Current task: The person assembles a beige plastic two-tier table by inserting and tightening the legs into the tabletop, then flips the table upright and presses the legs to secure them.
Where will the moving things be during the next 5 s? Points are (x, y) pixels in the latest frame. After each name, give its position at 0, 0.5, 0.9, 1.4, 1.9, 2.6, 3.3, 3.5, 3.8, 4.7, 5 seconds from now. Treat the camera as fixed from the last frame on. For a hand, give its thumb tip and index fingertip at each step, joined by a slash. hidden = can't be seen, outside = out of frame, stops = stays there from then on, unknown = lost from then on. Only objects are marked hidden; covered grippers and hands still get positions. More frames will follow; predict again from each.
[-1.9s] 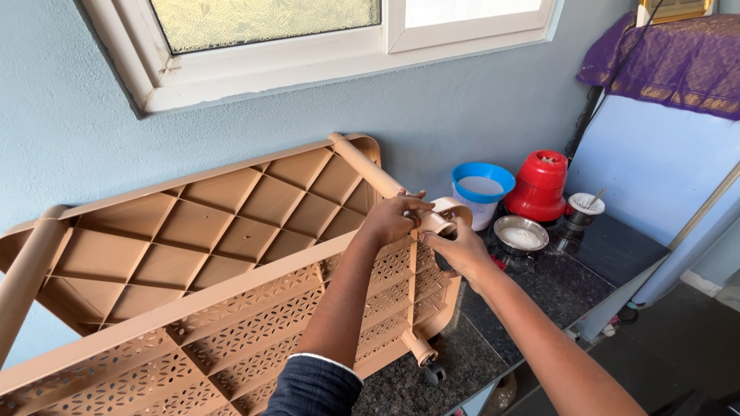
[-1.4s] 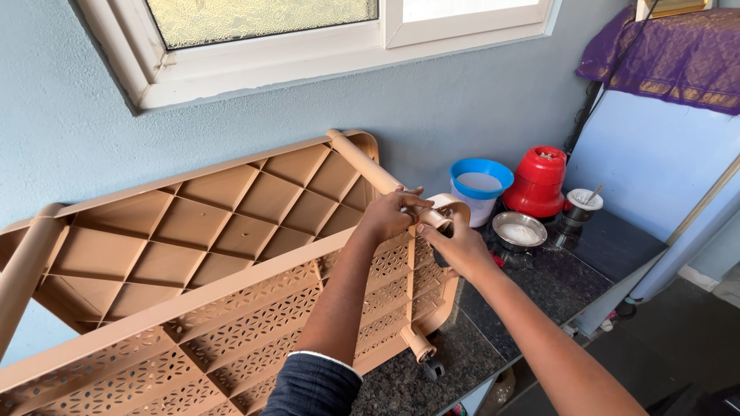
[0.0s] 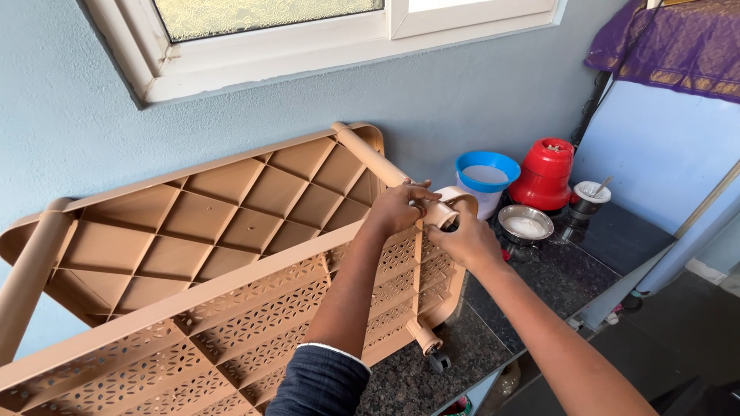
right hand: (427, 233)/(452, 205) (427, 230)/(451, 216) (429, 238)/(456, 213) (432, 238)/(456, 211) (430, 242)/(451, 211) (428, 239)/(454, 213) (430, 241)/(454, 211) (426, 233)/(451, 208) (432, 231)/(449, 214) (426, 237)/(439, 211) (443, 242)/(456, 228)

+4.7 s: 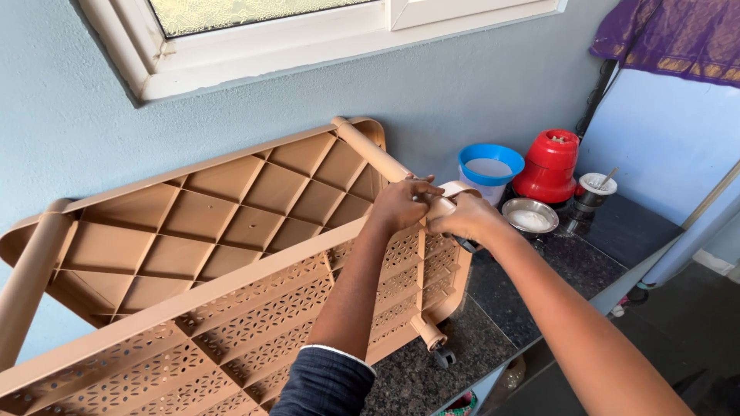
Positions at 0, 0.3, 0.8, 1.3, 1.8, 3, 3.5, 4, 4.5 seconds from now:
right hand: (428, 231)/(440, 203) (444, 236)/(457, 220) (439, 232)/(456, 213) (430, 232)/(455, 208) (433, 234)/(452, 203) (440, 222)/(451, 209) (432, 225)/(445, 221) (436, 227)/(448, 213) (440, 217)/(449, 208)

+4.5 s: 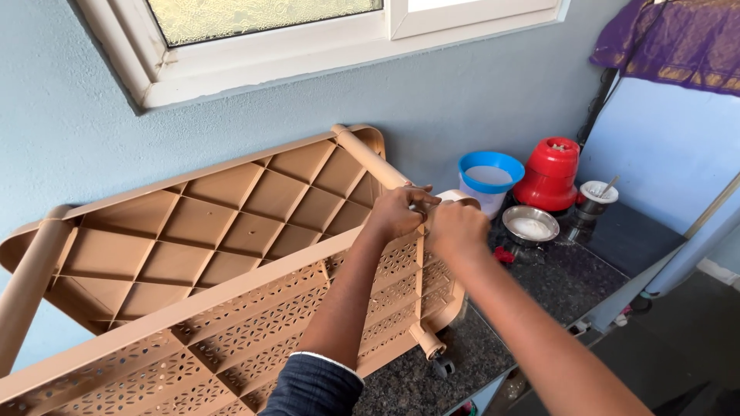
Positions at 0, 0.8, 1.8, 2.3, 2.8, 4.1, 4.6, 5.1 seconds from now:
beige plastic two-tier table: (237, 281) (239, 285) (236, 281) (238, 284) (248, 277) (266, 287) (265, 285) (264, 276)
short beige leg with black caster wheel: (435, 217) (432, 216) (432, 218) (424, 218) (454, 199) stops
left hand: (421, 217)/(437, 199) (424, 218)/(436, 198) (419, 215)/(436, 200) (393, 171)/(389, 162) (413, 183)/(408, 203) (400, 202)/(392, 198) (394, 167)/(388, 173) (416, 167)/(407, 184)
right hand: (438, 225)/(447, 216) (441, 227)/(450, 215) (438, 233)/(451, 214) (412, 197)/(425, 193) (436, 178)/(422, 182) (410, 203)/(420, 176) stops

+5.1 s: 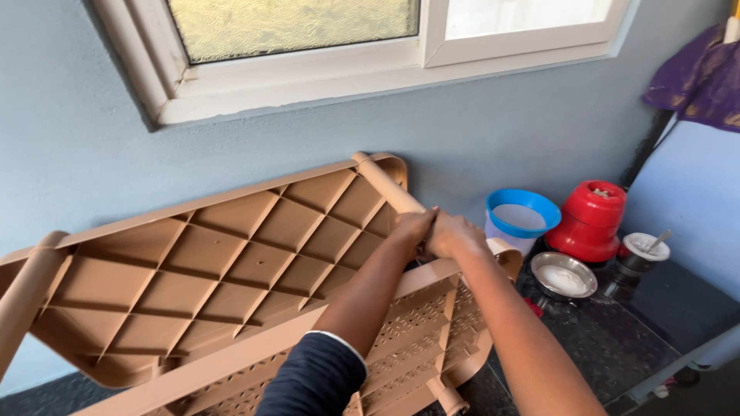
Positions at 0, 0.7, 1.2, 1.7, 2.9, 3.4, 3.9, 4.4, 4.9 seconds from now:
beige plastic two-tier table: (260, 318) (253, 325) (247, 350) (233, 379) outside (296, 400) (294, 350) (298, 358) (303, 357)
left hand: (440, 208)/(428, 224) (451, 216)/(441, 229) (526, 258)/(479, 258) (631, 364)/(558, 326) outside outside outside outside outside
right hand: (430, 250)/(442, 224) (439, 264)/(455, 232) (508, 323)/(524, 270) outside/(638, 360) outside outside outside/(510, 401) outside/(574, 393) (497, 272)/(494, 220)

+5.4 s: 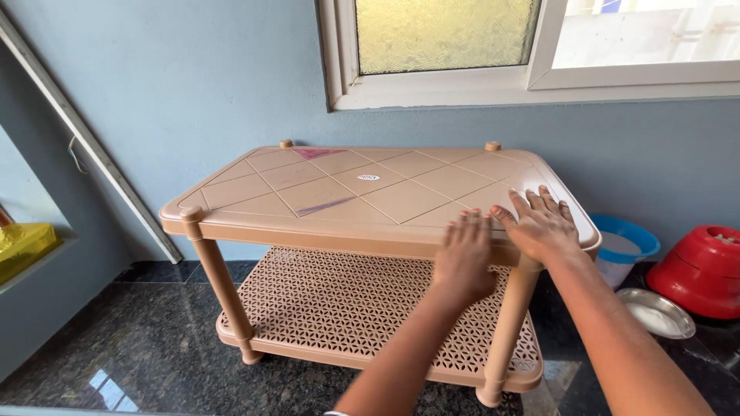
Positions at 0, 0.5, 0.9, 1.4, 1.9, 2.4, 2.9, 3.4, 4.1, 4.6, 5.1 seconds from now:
left hand: (492, 272)/(487, 209) (502, 262)/(491, 216) (500, 273)/(492, 219) (356, 259)/(345, 214) (233, 235)/(230, 200) (175, 210)/(186, 200) (167, 210)/(176, 198) (166, 206)/(180, 199) (239, 188)/(242, 184) (263, 180)/(263, 174) (258, 187)/(257, 177)
right hand: (493, 209)/(511, 188) (490, 204)/(507, 185) (509, 215)/(513, 212) (533, 229)/(536, 229) (341, 228)/(331, 217) (193, 245)/(208, 206) (193, 242)/(200, 200) (192, 234)/(213, 202) (248, 198)/(261, 184) (267, 187)/(275, 169) (281, 189)/(274, 168)

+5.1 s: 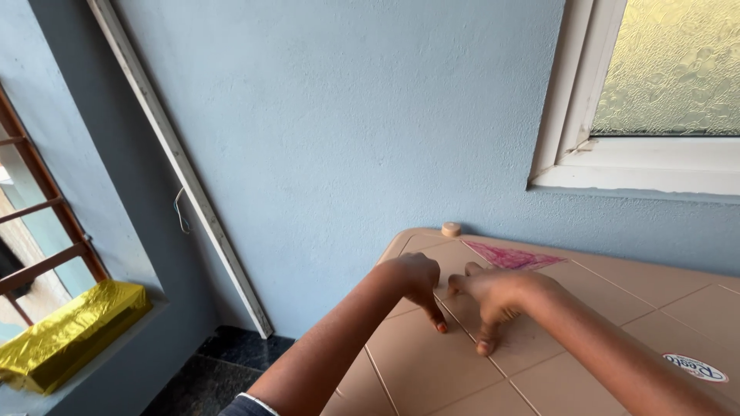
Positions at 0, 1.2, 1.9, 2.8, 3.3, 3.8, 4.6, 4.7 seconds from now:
left hand: (439, 335)/(421, 301) (433, 286)/(444, 265) (509, 306)/(519, 272) (628, 342)/(660, 300) unknown
right hand: (492, 356)/(454, 294) (480, 296)/(462, 248) (537, 308)/(541, 266) (707, 353)/(670, 298) outside outside outside outside

